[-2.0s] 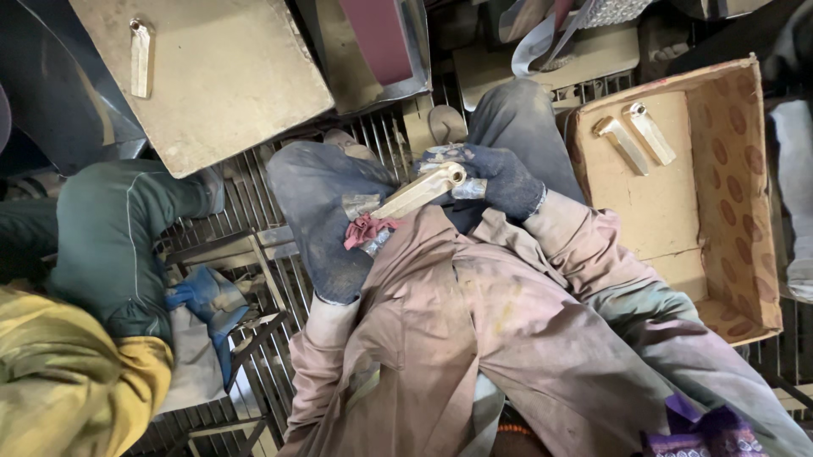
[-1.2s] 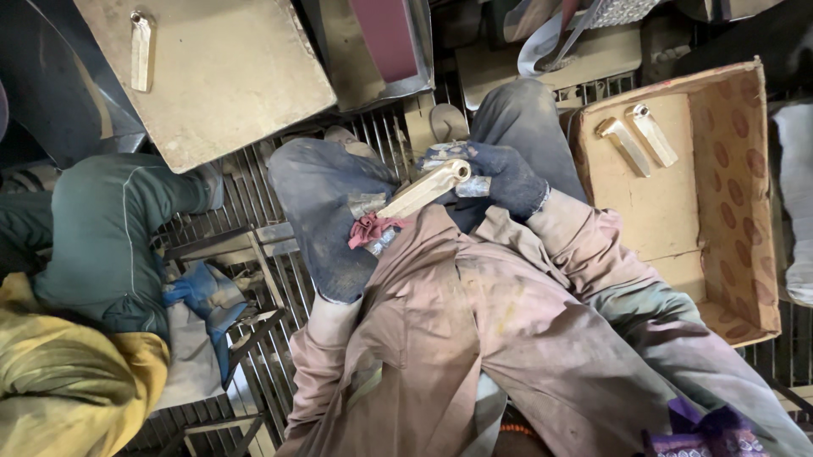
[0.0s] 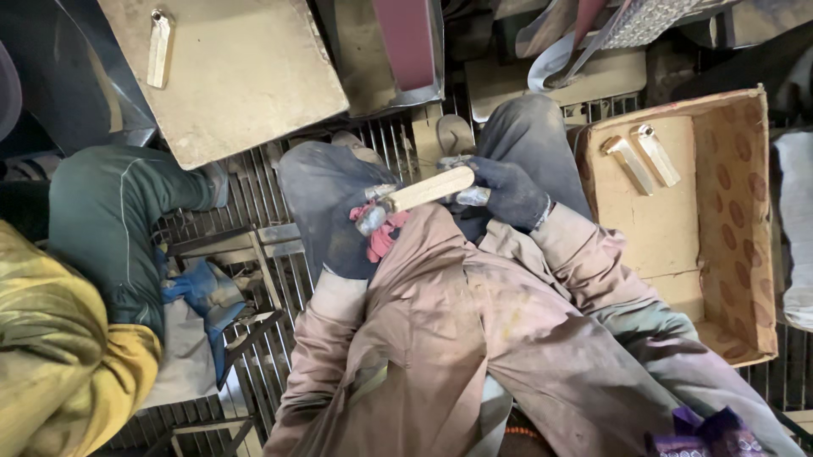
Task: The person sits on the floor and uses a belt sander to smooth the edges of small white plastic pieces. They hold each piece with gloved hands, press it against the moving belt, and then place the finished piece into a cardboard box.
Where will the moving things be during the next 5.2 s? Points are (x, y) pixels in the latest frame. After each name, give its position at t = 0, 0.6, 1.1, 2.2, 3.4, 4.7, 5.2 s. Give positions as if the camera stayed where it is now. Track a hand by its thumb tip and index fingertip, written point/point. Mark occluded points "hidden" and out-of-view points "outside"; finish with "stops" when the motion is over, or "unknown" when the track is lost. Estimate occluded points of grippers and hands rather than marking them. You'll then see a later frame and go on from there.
shiny cream-colored lever handle: (431, 189) (398, 110) (393, 99) (414, 93) (409, 132) (390, 104) (396, 98)
left hand: (353, 205)/(364, 206) (357, 124)/(371, 124) (357, 106)/(383, 109) (372, 108)/(381, 104) (369, 153)/(382, 142) (353, 109)/(383, 108) (351, 109)/(375, 105)
right hand: (459, 195)/(445, 164) (427, 108)/(416, 106) (421, 90)/(413, 93) (438, 85)/(427, 83) (443, 131)/(427, 121) (419, 97)/(413, 96) (420, 95)/(414, 95)

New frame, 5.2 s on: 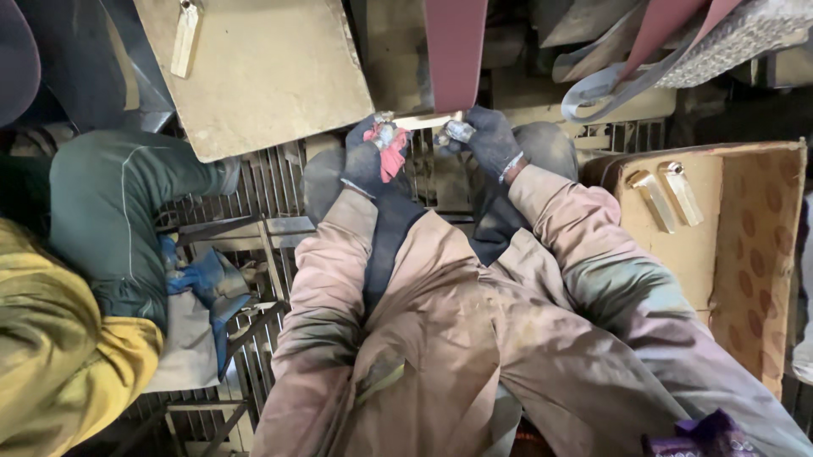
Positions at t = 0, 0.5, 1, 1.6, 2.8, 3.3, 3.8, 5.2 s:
shiny cream-colored lever handle: (424, 121) (429, 123) (428, 124) (431, 122) (446, 117) (450, 120) stops
left hand: (376, 124)/(400, 122) (376, 120)/(401, 116) (383, 123)/(402, 120) (387, 124)/(409, 126) (403, 125)/(409, 123) (409, 127)/(415, 126) (406, 132)/(415, 122) (420, 131)/(427, 127)
right hand: (453, 125)/(445, 122) (455, 126)/(447, 121) (457, 125)/(449, 122) (458, 125)/(449, 122) (473, 120)/(467, 118) (474, 123)/(470, 120) (477, 128)/(474, 120) (490, 117)/(482, 118)

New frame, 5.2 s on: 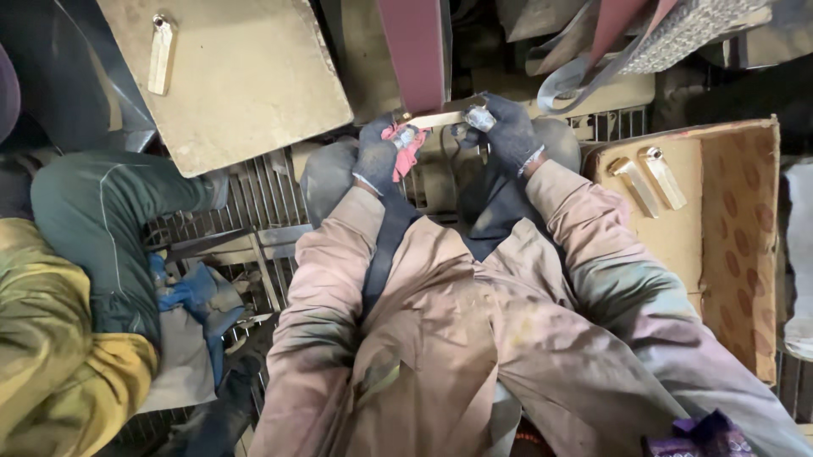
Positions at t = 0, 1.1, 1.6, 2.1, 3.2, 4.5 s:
shiny cream-colored lever handle: (437, 119) (450, 120) (449, 116) (473, 193) (476, 204) (444, 119)
left hand: (407, 130)/(414, 127) (410, 132)/(414, 127) (407, 130)/(411, 122) (451, 243)/(447, 210) (452, 254)/(443, 221) (394, 131)/(406, 129)
right hand: (472, 111)/(465, 113) (475, 115)/(470, 116) (474, 112)/(468, 114) (501, 187)/(494, 158) (514, 205)/(495, 168) (476, 118)/(468, 112)

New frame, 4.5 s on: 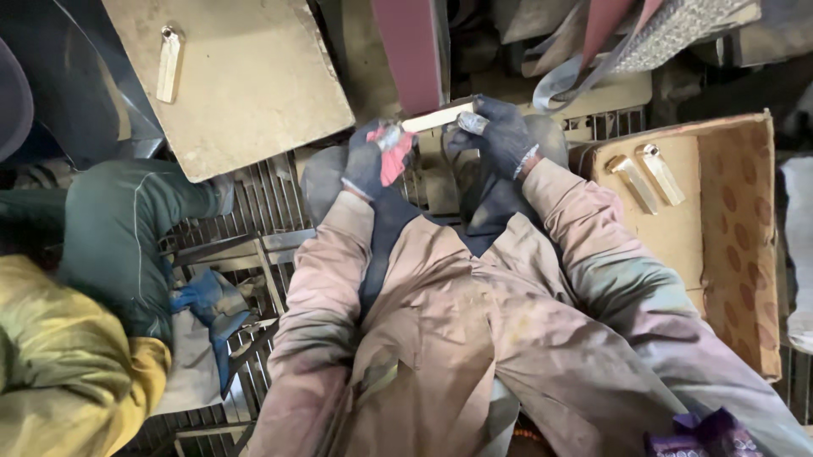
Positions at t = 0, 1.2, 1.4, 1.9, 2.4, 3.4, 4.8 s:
shiny cream-colored lever handle: (436, 118) (665, 158) (678, 155) stops
left hand: (386, 134)/(398, 131) (450, 205)/(439, 208) (451, 213)/(455, 205) (447, 202)/(452, 192) (407, 165)/(423, 162) (426, 185)/(430, 176) (222, 166)/(218, 162)
right hand: (466, 118)/(458, 112) (671, 159)/(662, 146) (541, 169)/(548, 139) (500, 147)/(509, 125) (467, 180)/(453, 173) (430, 207)/(414, 204) (427, 192)/(435, 204)

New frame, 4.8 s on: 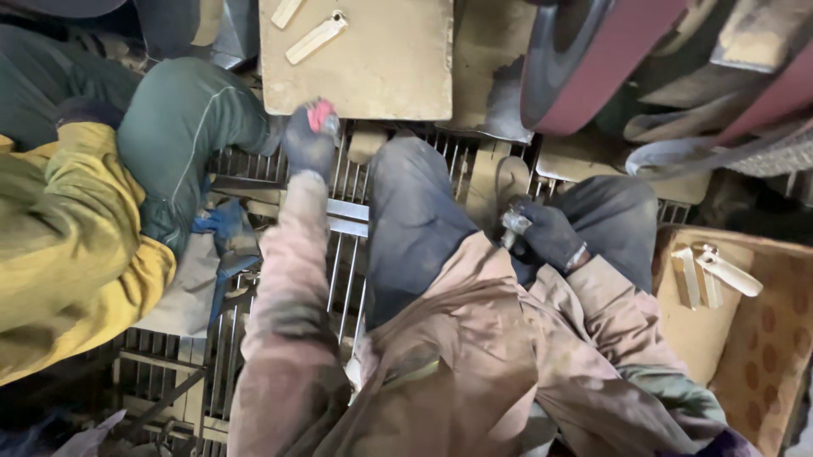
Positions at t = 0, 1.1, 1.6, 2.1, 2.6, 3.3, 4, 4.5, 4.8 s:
shiny cream-colored lever handle: (287, 10) (296, 34) (374, 174) (499, 257) (519, 252) (510, 179) (499, 149) stops
left hand: (330, 111)/(328, 106) (290, 57)/(285, 54) (342, 207)/(342, 202) (445, 245)/(448, 240) (463, 231)/(462, 220) (461, 182)/(464, 177) (453, 144)/(454, 146) (454, 134)/(457, 143) (455, 133)/(455, 142)
right hand: (509, 217)/(508, 232) (507, 212)/(501, 217) (509, 219)/(505, 210) (528, 276)/(524, 243) (549, 271)/(542, 254) (540, 198)/(528, 188) (532, 154)/(522, 153) (533, 153)/(525, 152) (538, 151)/(528, 149)

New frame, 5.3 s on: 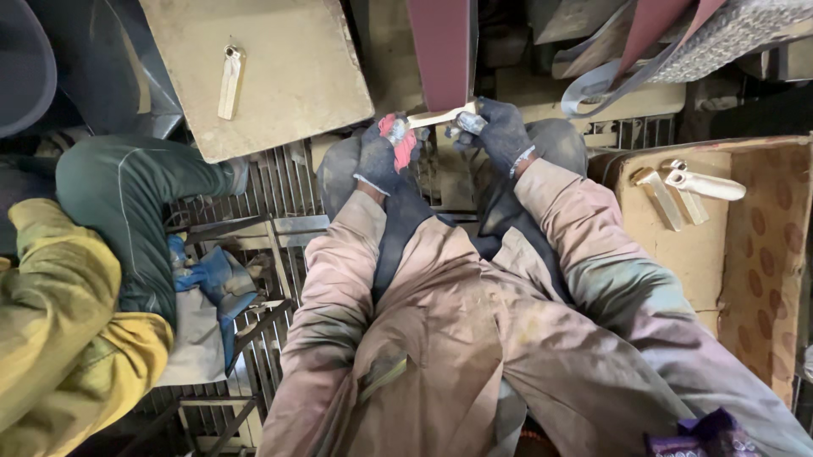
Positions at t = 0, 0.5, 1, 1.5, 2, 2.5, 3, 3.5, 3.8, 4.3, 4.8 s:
shiny cream-colored lever handle: (440, 117) (444, 117) (455, 115) (469, 166) (465, 197) (429, 127) (424, 118) (419, 121) (429, 120) stops
left hand: (392, 119)/(397, 125) (397, 123)/(400, 128) (404, 122)/(410, 124) (422, 178)/(430, 161) (402, 202)/(418, 188) (378, 129)/(385, 128) (378, 121)/(385, 121) (383, 118)/(385, 125) (381, 118)/(390, 117) (385, 114)/(386, 120) (392, 114)/(399, 116)
right hand: (464, 114)/(454, 112) (468, 114)/(457, 110) (478, 115)/(469, 115) (493, 180)/(486, 166) (495, 212)/(484, 188) (453, 133)/(442, 125) (449, 118)/(441, 116) (445, 121)/(442, 121) (452, 123)/(445, 121) (454, 118)/(448, 117) (455, 115)/(450, 117)

